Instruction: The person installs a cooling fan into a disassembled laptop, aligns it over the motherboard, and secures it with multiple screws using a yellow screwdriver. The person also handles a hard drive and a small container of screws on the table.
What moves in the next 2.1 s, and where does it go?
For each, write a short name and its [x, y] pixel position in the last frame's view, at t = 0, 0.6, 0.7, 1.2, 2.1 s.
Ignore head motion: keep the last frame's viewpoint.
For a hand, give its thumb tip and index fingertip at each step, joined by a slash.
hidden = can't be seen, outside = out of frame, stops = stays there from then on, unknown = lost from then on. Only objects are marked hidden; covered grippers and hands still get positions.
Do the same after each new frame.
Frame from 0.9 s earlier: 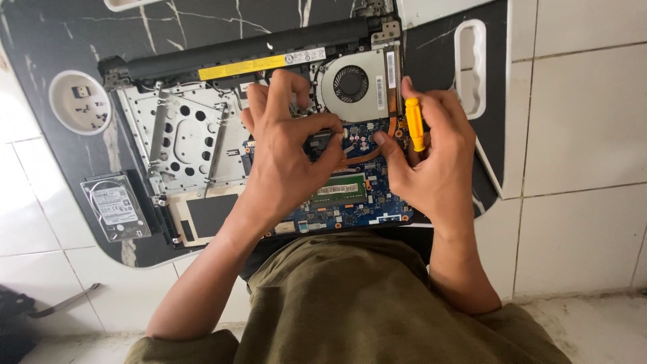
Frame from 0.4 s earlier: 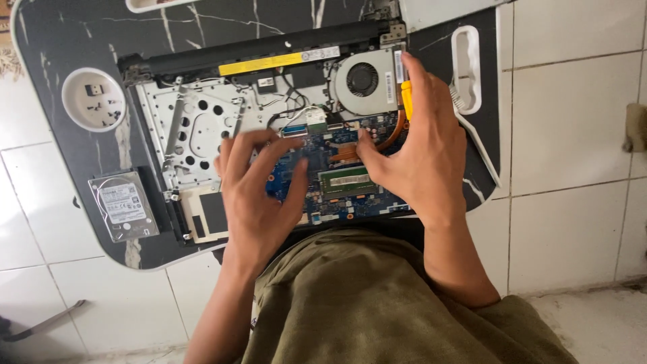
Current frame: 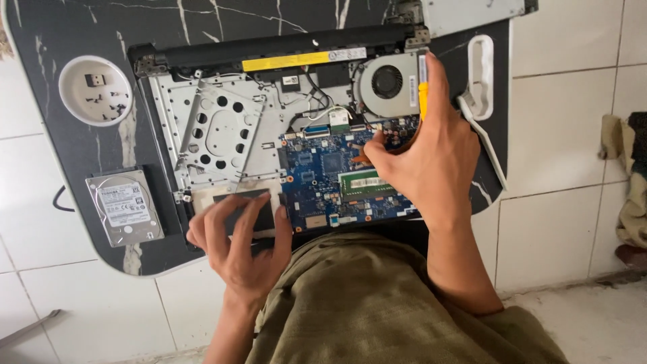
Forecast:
yellow screwdriver: [423, 100] [405, 98] [404, 97] [423, 100] [470, 148]
left hand: [280, 205]/[267, 197] [286, 195]/[281, 186] [286, 194]/[281, 185] [286, 193]/[280, 183] [263, 212]/[261, 219]
right hand: [379, 131]/[432, 58] [379, 130]/[414, 53] [379, 129]/[412, 51] [375, 112]/[428, 49] [462, 153]/[439, 146]

